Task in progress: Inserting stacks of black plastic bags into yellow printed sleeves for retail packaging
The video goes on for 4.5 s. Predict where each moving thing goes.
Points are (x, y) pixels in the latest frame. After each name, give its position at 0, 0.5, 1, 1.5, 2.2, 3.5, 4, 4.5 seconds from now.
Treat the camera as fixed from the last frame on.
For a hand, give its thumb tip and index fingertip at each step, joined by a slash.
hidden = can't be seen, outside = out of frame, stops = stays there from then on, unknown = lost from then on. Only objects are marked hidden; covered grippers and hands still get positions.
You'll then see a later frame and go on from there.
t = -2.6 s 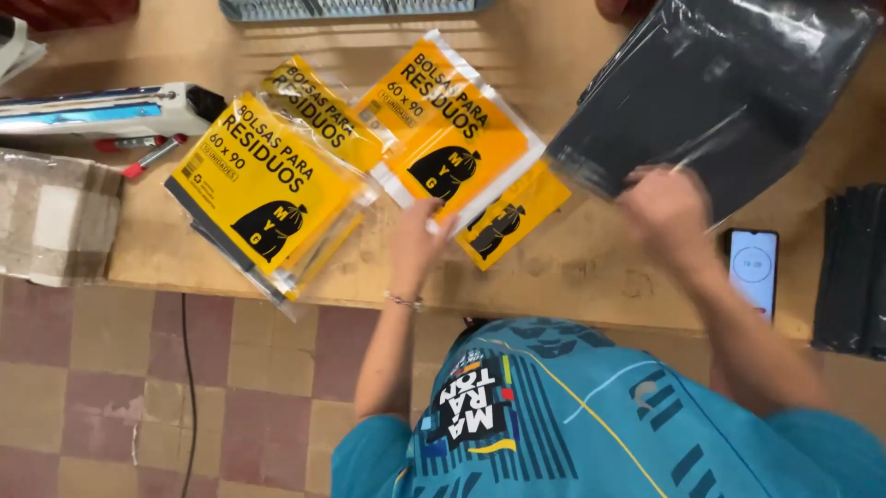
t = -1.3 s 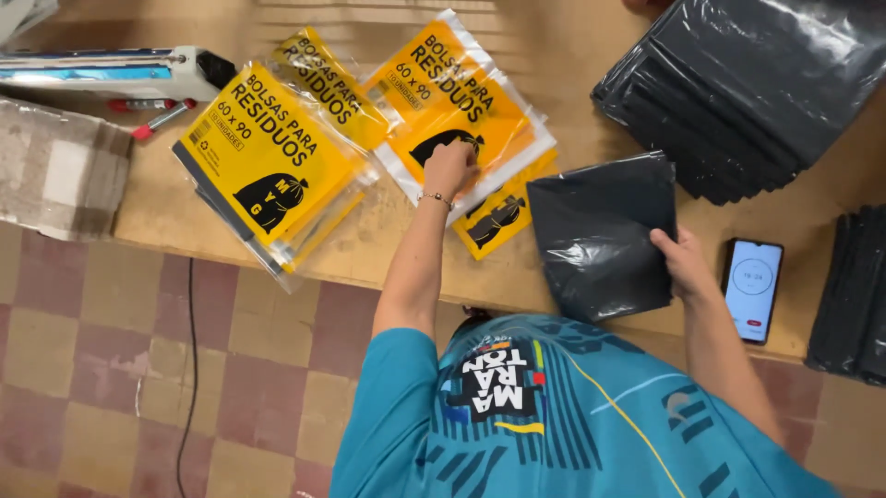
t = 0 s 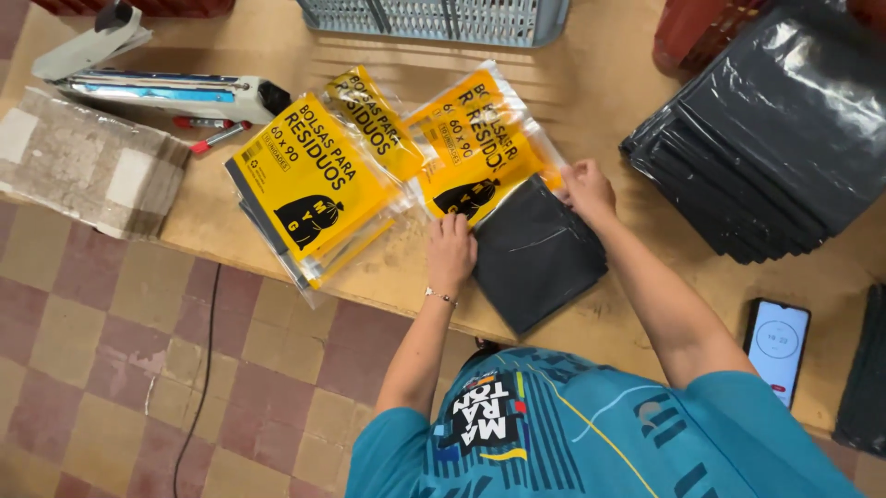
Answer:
folded stack of black bags: (537, 255) (531, 263) (531, 263) (531, 263) (487, 271) hidden hidden hidden
folded stack of black bags: hidden hidden hidden hidden hidden (737, 189) (608, 308) (586, 279)
yellow printed sleeve: (485, 166) (482, 168) (489, 168) (505, 184) (542, 234) (295, 166) stops
left hand: (470, 235)/(463, 220) (466, 251)/(457, 252) (464, 256)/(459, 247) (472, 267)/(473, 251) (467, 292)/(445, 240) (531, 233)/(538, 233) (586, 275)/(596, 261) (501, 216)/(495, 210)
right hand: (559, 167)/(572, 166) (557, 173)/(566, 158) (556, 174)/(563, 171) (567, 201)/(574, 200) (508, 269)/(498, 230) (684, 244)/(675, 242) (631, 286)/(635, 271) (630, 283)/(634, 285)

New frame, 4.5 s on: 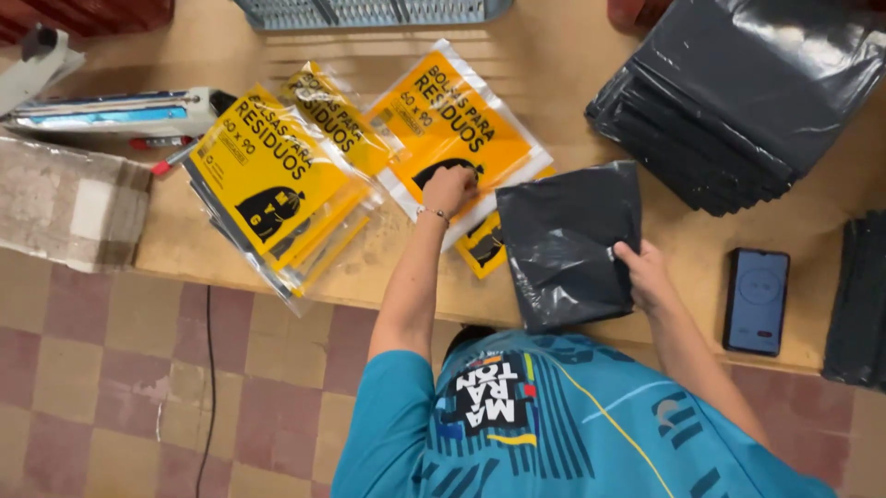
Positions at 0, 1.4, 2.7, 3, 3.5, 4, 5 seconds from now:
folded stack of black bags: (570, 245) (574, 235) (506, 254) (513, 257) (382, 179) hidden hidden
folded stack of black bags: hidden hidden hidden hidden hidden (747, 65) (578, 242)
yellow printed sleeve: (450, 138) (445, 132) (471, 161) (511, 221) (394, 153) (271, 156) (271, 156)
yellow printed sleeve: hidden hidden hidden (481, 133) (509, 184) (509, 184) (462, 148)
left hand: (479, 193)/(471, 188) (475, 185)/(475, 189) (431, 240)/(428, 230) (468, 312)/(467, 293) (307, 176)/(311, 163) (392, 217)/(393, 211) (493, 221)/(486, 201)
right hand: (614, 243)/(619, 244) (620, 231)/(624, 232) (540, 194)/(551, 201) (572, 275)/(578, 286) (607, 139)/(612, 109) (735, 116)/(731, 110) (598, 246)/(614, 220)

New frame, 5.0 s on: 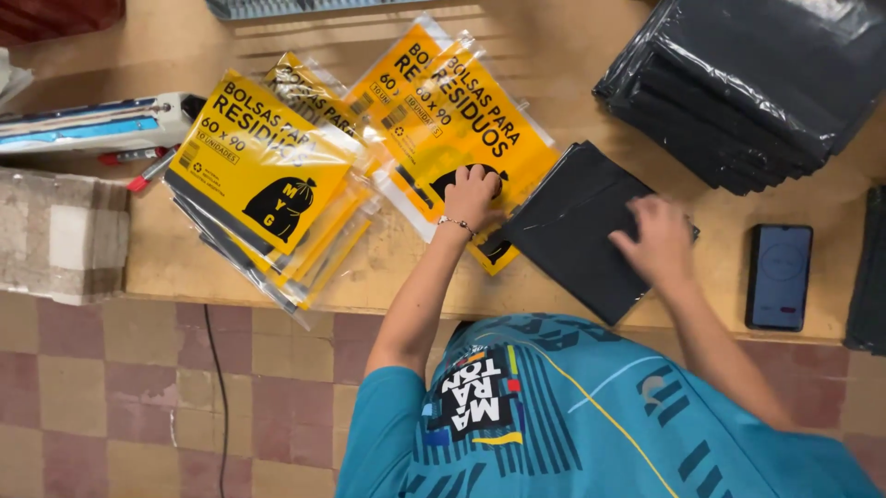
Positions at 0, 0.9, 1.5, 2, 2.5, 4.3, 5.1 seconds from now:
folded stack of black bags: (592, 230) (607, 243) (592, 231) (524, 253) (521, 254) hidden hidden
yellow printed sleeve: (465, 141) (469, 143) (470, 142) (474, 129) (475, 140) (252, 160) (252, 160)
left hand: (502, 213)/(493, 193) (490, 184)/(493, 189) (494, 177)/(494, 182) (502, 188)/(501, 186) (446, 228)/(432, 221) (407, 183)/(400, 176) (574, 211)/(570, 197)
right hand: (615, 233)/(631, 205) (653, 249)/(648, 239) (629, 241)/(634, 239) (545, 205)/(556, 194) (552, 188)/(556, 193) (591, 192)/(587, 175) (623, 198)/(622, 165)

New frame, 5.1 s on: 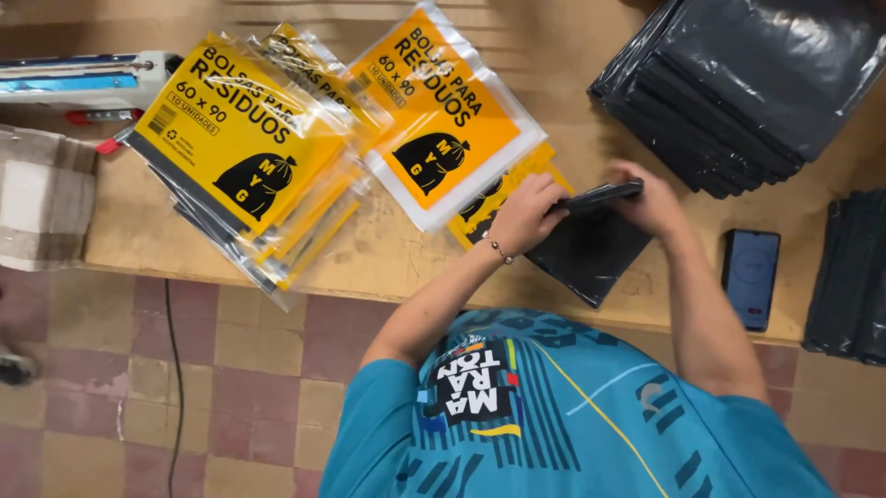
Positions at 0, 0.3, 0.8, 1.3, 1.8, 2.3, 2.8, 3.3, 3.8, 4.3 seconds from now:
folded stack of black bags: (588, 238) (593, 223) (554, 224) (539, 231) (576, 229) (568, 224) (571, 215) (569, 213) (523, 218) (502, 221)
left hand: (563, 210)/(559, 196) (479, 185)/(467, 168) (467, 164)/(464, 164) (460, 164)/(460, 163) (489, 154)/(474, 163) (488, 169)/(479, 167) (488, 158)/(478, 157) (486, 162)/(487, 152) (487, 152)/(481, 152) (441, 190)/(436, 175)
right hand: (608, 202)/(609, 170) (636, 201)/(636, 197) (590, 203)/(596, 220) (572, 222)/(576, 225) (607, 225)/(605, 221) (602, 218)/(602, 211) (601, 213)/(603, 206) (597, 210)/(597, 203) (544, 215)/(542, 209) (517, 124)/(521, 121)

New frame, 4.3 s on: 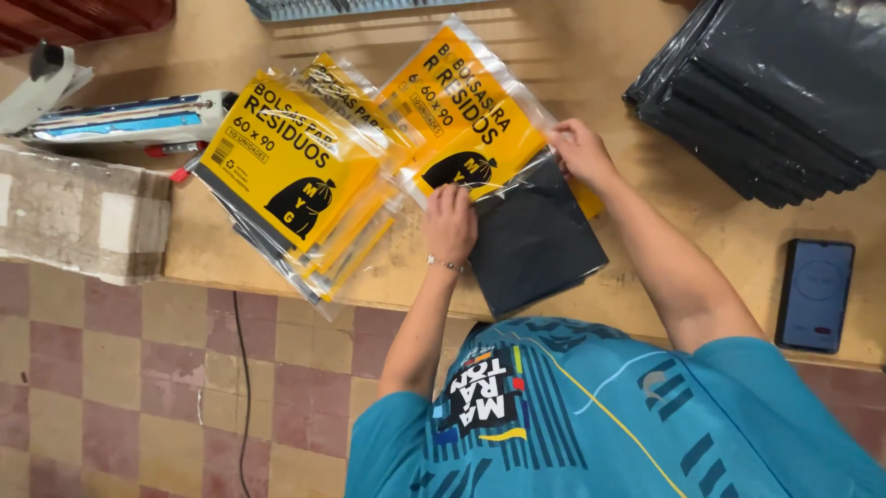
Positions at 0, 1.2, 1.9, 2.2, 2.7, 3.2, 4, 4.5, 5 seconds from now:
folded stack of black bags: (534, 238) (387, 211) hidden hidden hidden hidden hidden hidden hidden
folded stack of black bags: hidden (774, 83) (816, 96) (721, 150) (611, 241) (629, 249) (562, 243) (550, 249) (560, 270)
yellow printed sleeve: (473, 131) (369, 200) (383, 113) stops
yellow printed sleeve: (432, 72) (432, 72) (432, 72) (471, 126) (467, 126) (506, 155) (508, 145) (500, 149) (553, 227)
left hand: (472, 208)/(466, 194) (298, 207)/(310, 190) (411, 208)/(406, 203) (502, 201)/(489, 179) (494, 176)/(492, 178) (531, 198)/(523, 200) (534, 182)/(532, 180) (473, 230)/(470, 218) (505, 311)/(505, 296)
right hand: (549, 137)/(555, 133) (700, 140)/(712, 102) (813, 99)/(800, 79) (662, 230)/(646, 225) (643, 238)/(677, 194) (677, 253)/(674, 243) (584, 251)/(582, 235) (579, 160)/(586, 164) (616, 295)/(619, 309)

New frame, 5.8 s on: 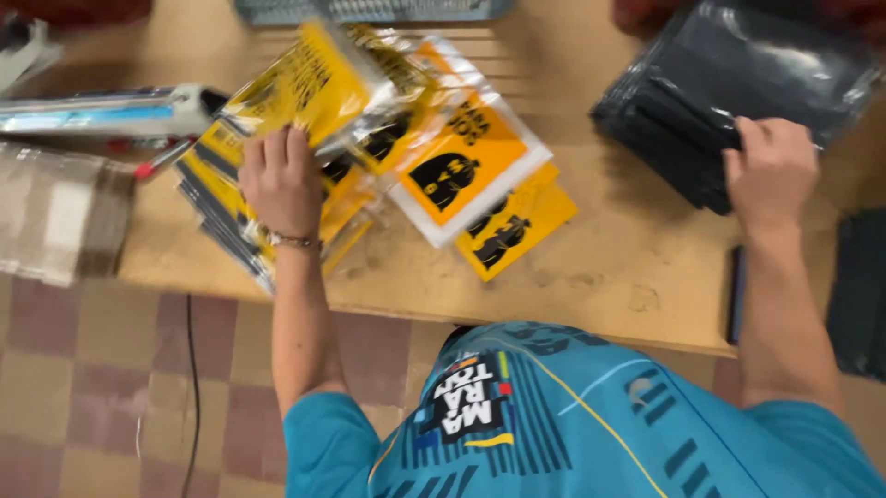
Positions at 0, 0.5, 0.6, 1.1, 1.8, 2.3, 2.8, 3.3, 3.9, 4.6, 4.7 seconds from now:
folded stack of black bags: (755, 76) (769, 69) (769, 74) (589, 245) (583, 251) (616, 254) (604, 235) (601, 226) (605, 241) (592, 234) (601, 237)
yellow printed sleeve: (307, 91) (317, 133) stops
yellow printed sleeve: (460, 145) (460, 145) (463, 135) (458, 134) (476, 157) (480, 154) stops
left hand: (293, 135)/(303, 138) (466, 198)/(465, 187) (481, 199)/(475, 185) (480, 179)/(473, 181) (507, 219)/(499, 202) (517, 212)/(507, 197) (507, 184)/(507, 186) (501, 194)/(502, 188) (516, 188)/(505, 188) stops
right hand: (735, 149)/(742, 124) (761, 129)/(749, 113) (766, 126)/(754, 115) (578, 289)/(573, 277) (615, 250)/(637, 237) (665, 267)/(659, 259) (638, 248)/(648, 250) (637, 242)/(647, 247) (647, 256)/(657, 252) (625, 251)/(632, 250) (636, 253)/(644, 252)

